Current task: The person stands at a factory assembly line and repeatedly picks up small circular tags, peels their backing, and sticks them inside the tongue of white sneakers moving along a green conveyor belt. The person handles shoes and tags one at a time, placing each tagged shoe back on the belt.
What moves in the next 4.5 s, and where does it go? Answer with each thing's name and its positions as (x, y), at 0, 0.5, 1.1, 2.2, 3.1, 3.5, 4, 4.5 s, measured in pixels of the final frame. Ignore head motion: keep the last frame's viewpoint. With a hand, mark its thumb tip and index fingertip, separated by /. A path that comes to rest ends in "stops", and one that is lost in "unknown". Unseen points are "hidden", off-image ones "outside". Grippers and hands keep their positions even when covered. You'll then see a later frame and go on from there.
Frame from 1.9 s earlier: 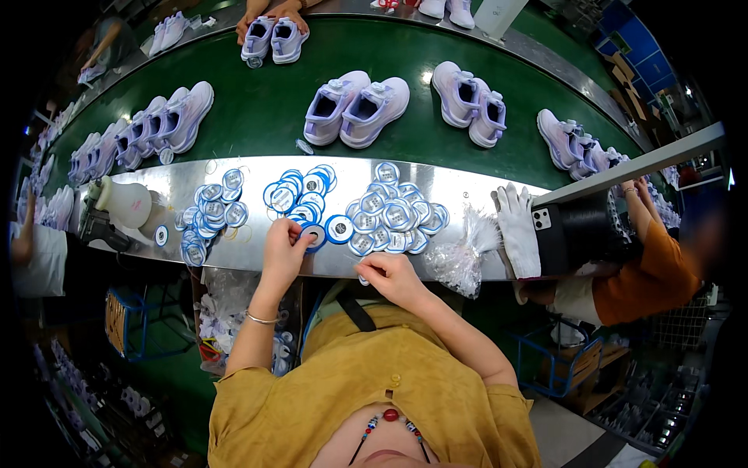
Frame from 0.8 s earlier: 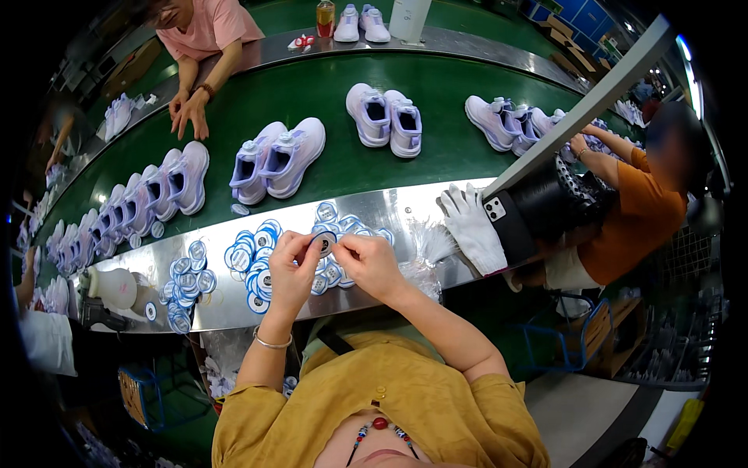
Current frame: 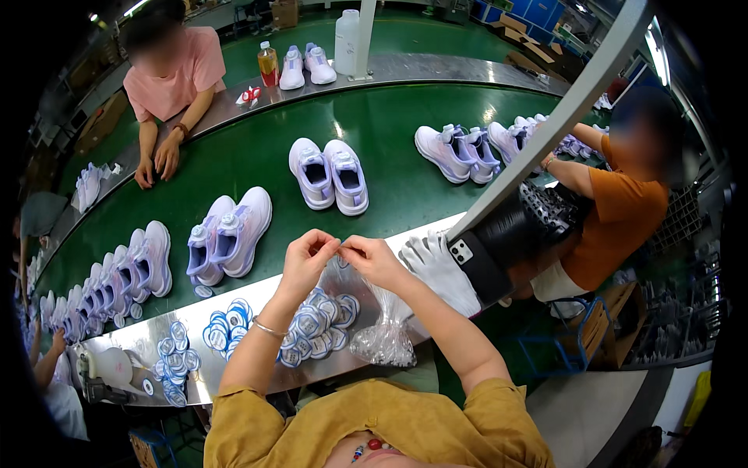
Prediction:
white and lilac sneaker: (311, 173) (313, 188) (308, 193) (301, 194) (301, 194) (301, 194) (288, 193) (278, 194)
white and lilac sneaker: (346, 177) (347, 170) (338, 174) (338, 174) (338, 174) (338, 174) (320, 179) (275, 194)
white and lilac sneaker: (443, 153) (443, 153) (443, 153) (443, 153) (443, 153) (443, 153) (416, 162) (368, 190)
round blue-rimmed tag: (338, 257) hidden hidden (315, 214) (315, 216) (306, 221) (294, 228) (282, 235)
left hand: (332, 237)/(331, 239) (329, 220)/(320, 208) (317, 229)/(318, 231) (309, 224)/(311, 221) (305, 232)/(302, 212) (304, 231)/(301, 212) (311, 209)/(319, 195) (350, 196)/(344, 174)
right hand: (343, 250)/(345, 251) (356, 199)/(359, 204) (338, 231)/(337, 229) (324, 215)/(324, 217) (310, 224)/(312, 224) (312, 231)/(315, 230) (422, 184)/(423, 180) (384, 193)/(385, 178)

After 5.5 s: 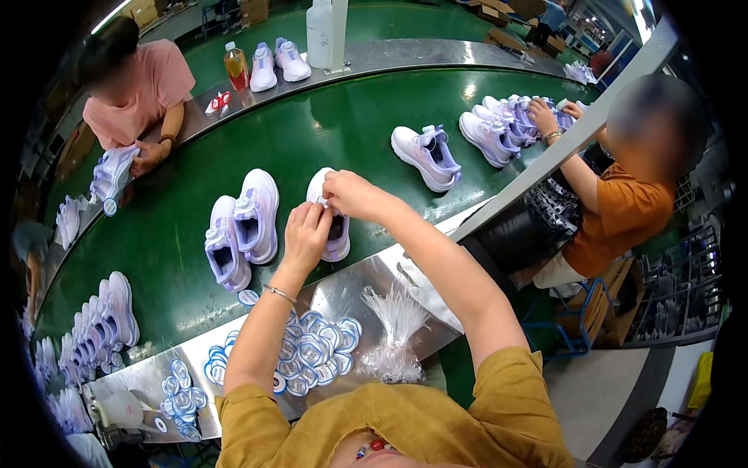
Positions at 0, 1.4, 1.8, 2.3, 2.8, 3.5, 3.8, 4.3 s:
white and lilac sneaker: (331, 218) (314, 219) (307, 221) (300, 223) (293, 226) (283, 231) (280, 231) (291, 216)
white and lilac sneaker: (427, 158) (427, 158) (427, 158) (427, 158) (427, 158) (427, 158) (427, 158) (370, 173)
left hand: (327, 222)/(330, 208) (316, 232)/(319, 218) (311, 234)/(316, 218) (305, 237)/(309, 222) (300, 240)/(302, 225) (292, 244)/(295, 230) (286, 243)/(290, 228) (290, 221)/(284, 216)
right hand: (333, 202)/(327, 200) (316, 212)/(316, 201) (313, 216)/(312, 202) (307, 216)/(308, 205) (297, 220)/(305, 208) (298, 218)/(302, 208) (292, 223)/(297, 211) (383, 195)/(393, 191)

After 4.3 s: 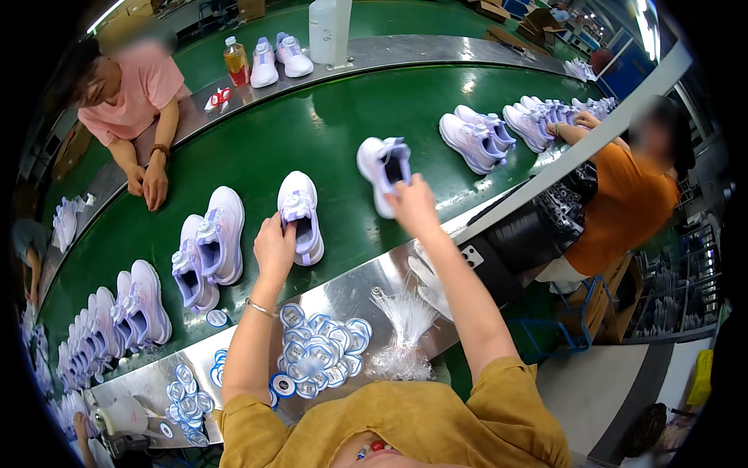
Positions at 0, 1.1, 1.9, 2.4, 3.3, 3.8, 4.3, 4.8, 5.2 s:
white and lilac sneaker: (385, 173) (354, 208) (345, 213) (337, 216) (327, 219) (320, 221) (317, 224) (314, 227) (310, 227)
left hand: (293, 223)/(286, 218) (344, 209)/(348, 199) (338, 217)/(340, 206) (331, 223)/(328, 210) (326, 236)/(326, 219) (319, 237)/(319, 220) (316, 242)/(315, 224) (309, 243)/(307, 228) (305, 244)/(303, 229)
right hand: (388, 196)/(398, 192) (366, 193)/(363, 191) (329, 198)/(334, 191) (330, 206)/(326, 193) (317, 213)/(319, 201) (315, 215)/(317, 200) (307, 219)/(312, 206) (297, 220)/(303, 208) (302, 221)/(298, 210)

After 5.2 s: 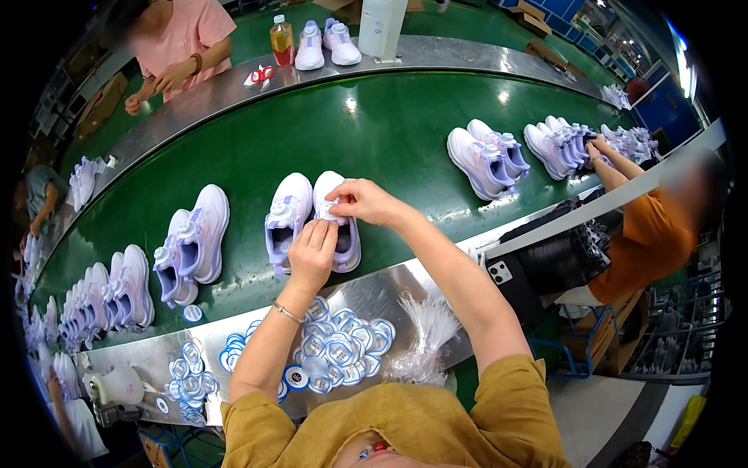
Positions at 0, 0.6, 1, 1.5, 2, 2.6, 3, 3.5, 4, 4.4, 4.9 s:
white and lilac sneaker: (288, 222) (282, 219) (396, 182) (386, 203) stops
white and lilac sneaker: (337, 221) (326, 219) (412, 178) stops
clear plastic loop fastener: hidden hidden hidden (431, 294) (417, 347) (382, 372) (373, 349) (367, 365) (362, 373) (373, 352) (358, 333)
left hand: (333, 238)/(333, 223) (290, 255)/(279, 246) (402, 217)/(394, 193) (431, 354)/(434, 338) (409, 357)/(421, 338) (388, 352)/(390, 342) (367, 345)/(361, 337) (364, 366)/(359, 359) (358, 371)/(351, 366) (336, 337)/(326, 325) (332, 332)/(329, 325)
right hand: (331, 214)/(328, 202) (334, 260)/(344, 246) (440, 235)/(439, 226) (432, 285)/(432, 281) (428, 342)/(426, 339) (390, 385)/(394, 386) (410, 363)/(406, 354) (376, 370)/(364, 362) (366, 382)/(363, 376) (376, 356)/(378, 354) (363, 336)/(363, 332)

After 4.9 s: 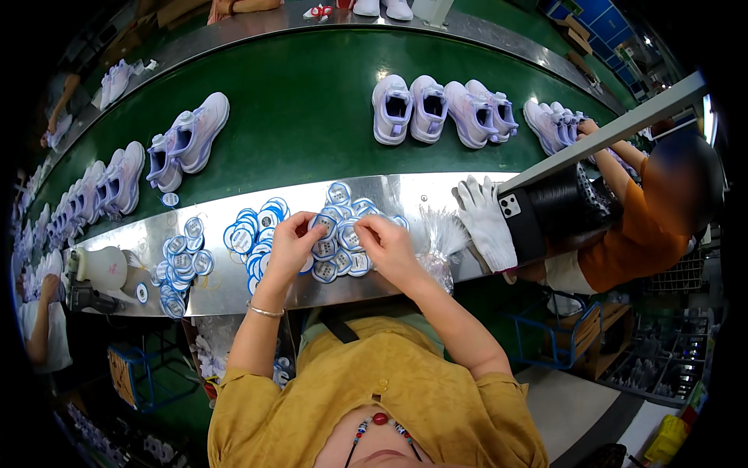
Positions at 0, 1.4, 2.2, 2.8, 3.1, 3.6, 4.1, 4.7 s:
round silver and blue tag: (323, 227) (339, 236) (340, 271) hidden hidden hidden hidden hidden
round blue-rimmed tag: hidden hidden hidden (276, 225) (269, 224) (263, 210) (336, 202) (364, 192)
clear plastic loop fastener: (354, 226) (348, 229) (337, 263) (339, 258) (337, 256) (317, 231) (347, 200) (374, 189)
left hand: (326, 227)/(324, 220) (343, 235)/(342, 234) (287, 250)/(288, 242) (273, 226)/(266, 222) (260, 223)/(261, 220) (250, 210)/(253, 210) (325, 201)/(324, 197) (354, 189)/(353, 186)
right hand: (358, 230)/(359, 227) (357, 234)/(361, 237) (339, 265)/(346, 265) (340, 259)/(346, 260) (338, 258)/(346, 260) (320, 235)/(329, 236) (348, 202)/(352, 207) (376, 195)/(380, 199)

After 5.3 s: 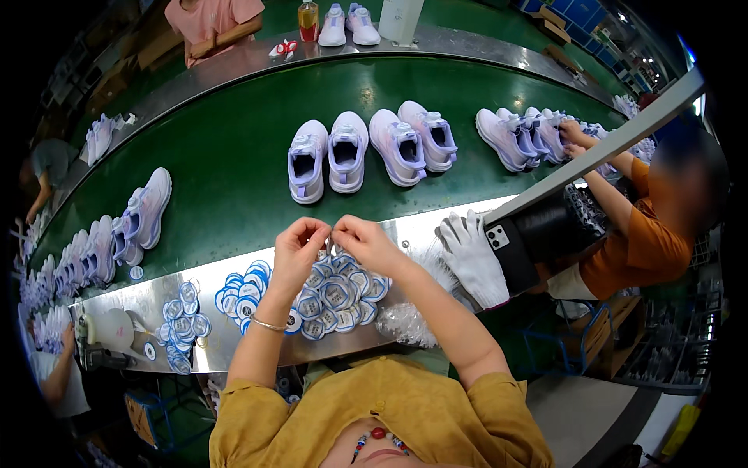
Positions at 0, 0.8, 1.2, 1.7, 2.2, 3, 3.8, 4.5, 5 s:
white and lilac sneaker: (307, 161) (307, 161) (307, 161) (307, 161) (307, 161) (291, 164) (274, 160) stops
round blue-rimmed tag: (328, 243) (313, 235) (319, 230) (319, 235) (305, 232) hidden (288, 201) (282, 205) (275, 202)
clear plastic loop fastener: (331, 233) (333, 219) (325, 231) (317, 230) (306, 226) (310, 202) (281, 191) (273, 190) (269, 192)
left hand: (327, 230)/(328, 230) (306, 225)/(305, 222) (309, 228)/(306, 225) (311, 231)/(311, 231) (299, 224)/(299, 228) (285, 201)/(285, 197) (281, 195)/(280, 197) (267, 198)/(269, 191) (268, 204)/(263, 186)
right hand: (335, 236)/(338, 239) (341, 227)/(344, 227) (328, 235)/(335, 239) (324, 232)/(328, 233) (310, 234)/(310, 229) (318, 211)/(319, 210) (295, 194)/(292, 189) (279, 191)/(279, 187) (272, 199)/(271, 191)

